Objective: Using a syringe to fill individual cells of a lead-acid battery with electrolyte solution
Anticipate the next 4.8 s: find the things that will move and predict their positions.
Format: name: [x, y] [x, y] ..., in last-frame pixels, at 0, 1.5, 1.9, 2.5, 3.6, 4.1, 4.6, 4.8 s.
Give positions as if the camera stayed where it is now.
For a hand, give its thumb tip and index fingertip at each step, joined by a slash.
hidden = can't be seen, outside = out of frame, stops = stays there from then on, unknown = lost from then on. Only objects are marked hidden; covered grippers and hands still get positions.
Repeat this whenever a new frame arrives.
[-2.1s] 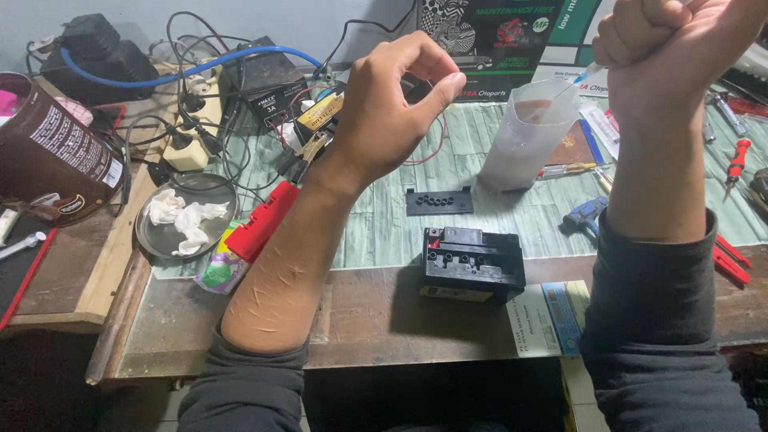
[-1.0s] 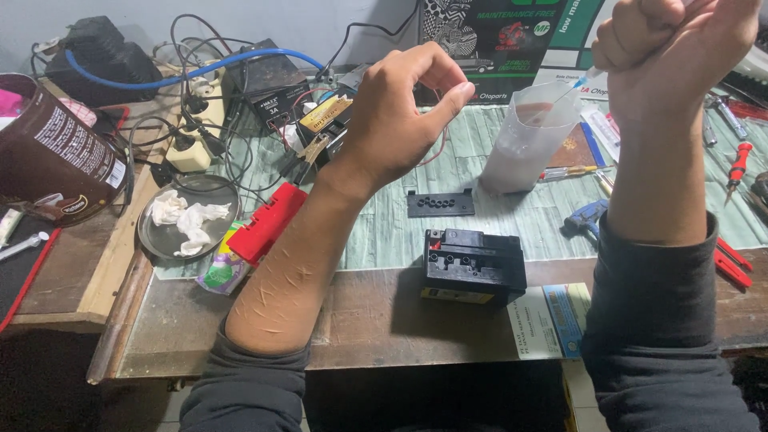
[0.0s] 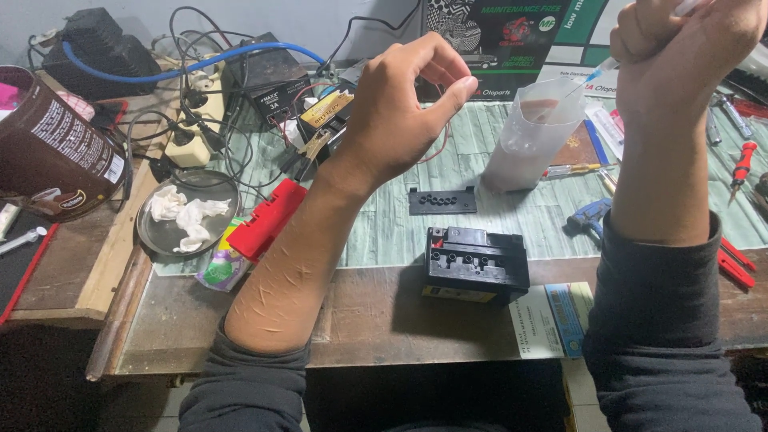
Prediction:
clear syringe with blue needle hub: [642, 41] [637, 32] [644, 123] [641, 149] [558, 183] [539, 212] [517, 218] [501, 223]
left hand: [472, 85]/[462, 90] [470, 82]/[457, 87] [471, 74]/[459, 79] [498, 108]/[479, 107] [558, 156]/[550, 119] [558, 213]/[549, 179] [544, 208]/[534, 183] [501, 193]/[501, 197]
right hand: outside/[684, 26] [685, 3]/[657, 18] [656, 134]/[640, 98] [675, 112]/[661, 113] [575, 183]/[563, 171] [547, 210]/[543, 199] [508, 210]/[504, 202] [489, 219]/[488, 243]

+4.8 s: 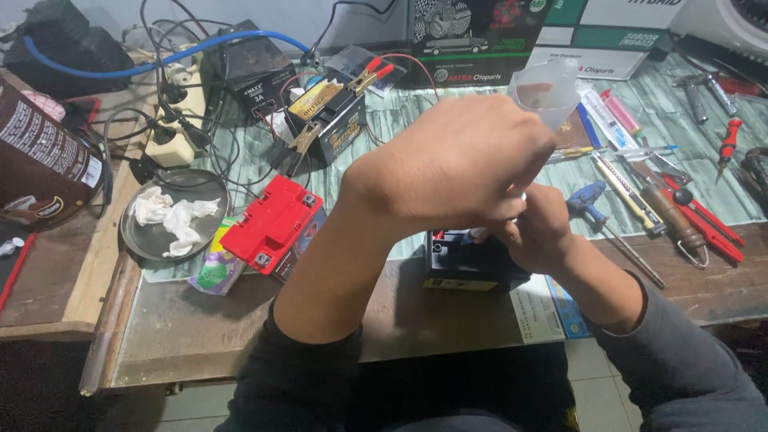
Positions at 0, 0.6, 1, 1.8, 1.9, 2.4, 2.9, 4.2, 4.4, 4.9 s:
clear syringe with blue needle hub: [502, 215] [482, 217] [459, 212] [468, 219] [467, 217] [471, 220] [473, 217] [477, 212] stops
left hand: [504, 185]/[504, 189] [473, 199]/[472, 190] [438, 197]/[455, 190] [468, 206]/[463, 200] [474, 209]/[465, 200] [488, 223]/[459, 192] [489, 216]/[459, 186] [485, 178]/[499, 170] [492, 177]/[505, 166] [497, 171]/[518, 144]
right hand: [487, 210]/[487, 234] [478, 215]/[484, 210] [455, 226]/[451, 218] [482, 209]/[460, 208] [479, 207]/[472, 208] [477, 210]/[459, 207] [480, 211]/[460, 203] [475, 213]/[463, 210] [474, 216]/[471, 211] [475, 208]/[476, 217]

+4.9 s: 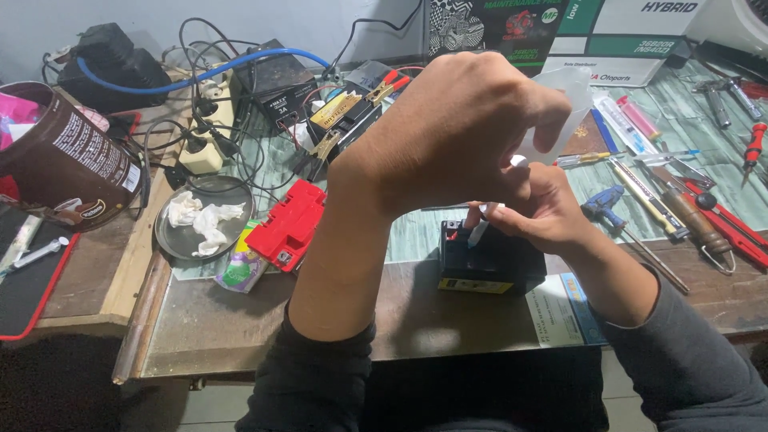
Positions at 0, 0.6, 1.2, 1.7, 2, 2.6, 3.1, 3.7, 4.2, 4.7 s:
clear syringe with blue needle hub: [491, 209] [578, 153] [662, 13] [634, 29] [653, 19] [624, 94] [547, 192] [526, 199] [527, 192] [522, 205]
black lead-acid battery with open cells: [491, 258] [491, 258] [491, 258] [491, 258] [490, 253] [498, 241] stops
left hand: [510, 170]/[531, 143] [564, 121]/[565, 100] outside [529, 244]/[516, 166] [524, 272]/[540, 251] [495, 130]/[493, 122] [500, 137]/[543, 152] [507, 157]/[560, 131] [518, 172]/[558, 160] [522, 183]/[552, 179]
right hand: [489, 208]/[490, 217] [577, 171]/[547, 160] outside/[685, 27] outside/[675, 25] outside/[692, 22] [620, 117]/[594, 92] [561, 193]/[540, 189] [524, 203]/[534, 192] [530, 198]/[536, 189] [518, 203]/[529, 192]

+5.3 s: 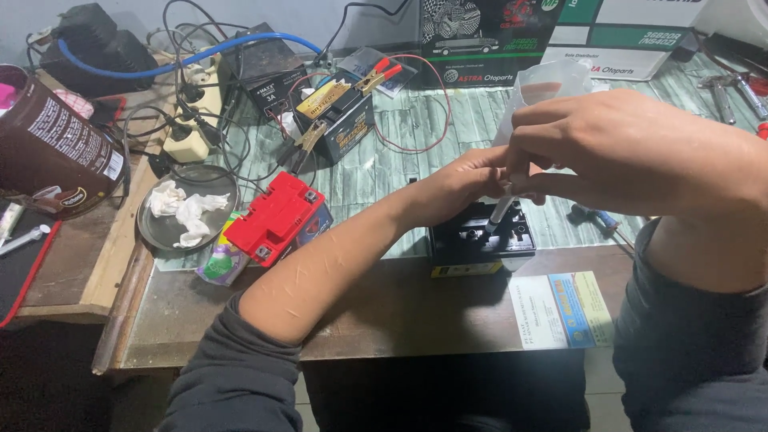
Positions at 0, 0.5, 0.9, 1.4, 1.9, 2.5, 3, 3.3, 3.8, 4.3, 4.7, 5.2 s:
clear syringe with blue needle hub: [504, 204] [506, 204] [506, 205] [509, 199] [634, 39] [613, 37] [571, 45] [563, 67] [556, 81] [545, 84] stops
left hand: [506, 170]/[546, 178] [510, 170]/[542, 183] [515, 170]/[558, 164] [512, 169]/[558, 160] [447, 82]/[453, 54] [473, 130]/[472, 119] [518, 116]/[508, 90] [573, 83]/[539, 56] [569, 93]/[554, 72] [558, 99]/[544, 93] stops
right hand: [519, 192]/[525, 184] [519, 192]/[528, 177] [531, 188]/[533, 176] [532, 182]/[534, 173] [719, 19]/[685, 24] outside/[652, 7] [598, 10]/[575, 19] [551, 39]/[552, 62] [543, 83]/[569, 76] [534, 78]/[561, 81] [541, 80]/[561, 75] [547, 84]/[576, 73]

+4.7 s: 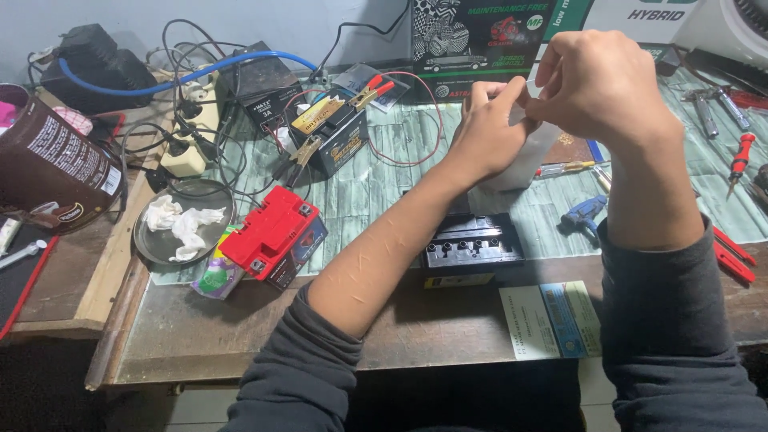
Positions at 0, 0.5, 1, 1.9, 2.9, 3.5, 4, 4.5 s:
clear syringe with blue needle hub: [527, 101] [529, 103] [530, 106] [532, 107] [535, 109] stops
right hand: [526, 98]/[546, 93] [533, 102]/[559, 92] [536, 100]/[566, 88] [552, 91]/[575, 73] [566, 87]/[585, 73] [567, 83]/[592, 73] [575, 79]/[606, 71] [588, 77]/[612, 63]

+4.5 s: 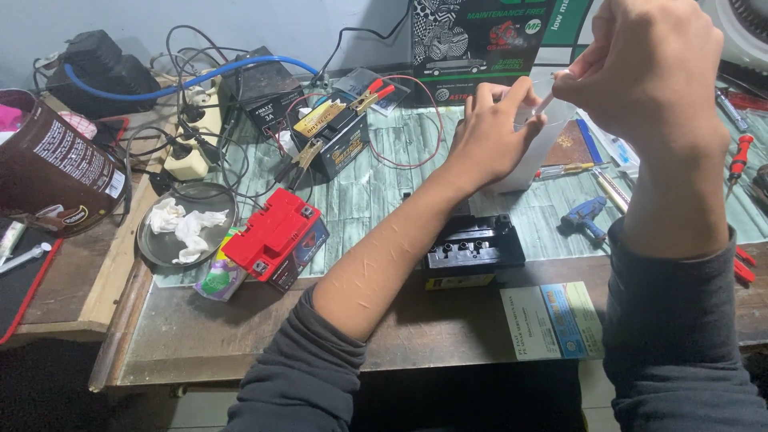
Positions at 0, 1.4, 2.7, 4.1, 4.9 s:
clear syringe with blue needle hub: [536, 110] [545, 70] [675, 109] [578, 177] [552, 183]
left hand: [548, 111]/[532, 110] [550, 80]/[541, 62] [473, 24]/[452, 4] [519, 103]/[516, 94] [518, 107]/[517, 98]
right hand: [586, 78]/[609, 64] [581, 8]/[587, 22] [742, 56]/[705, 125] [633, 122]/[589, 191] [584, 146]/[567, 200]

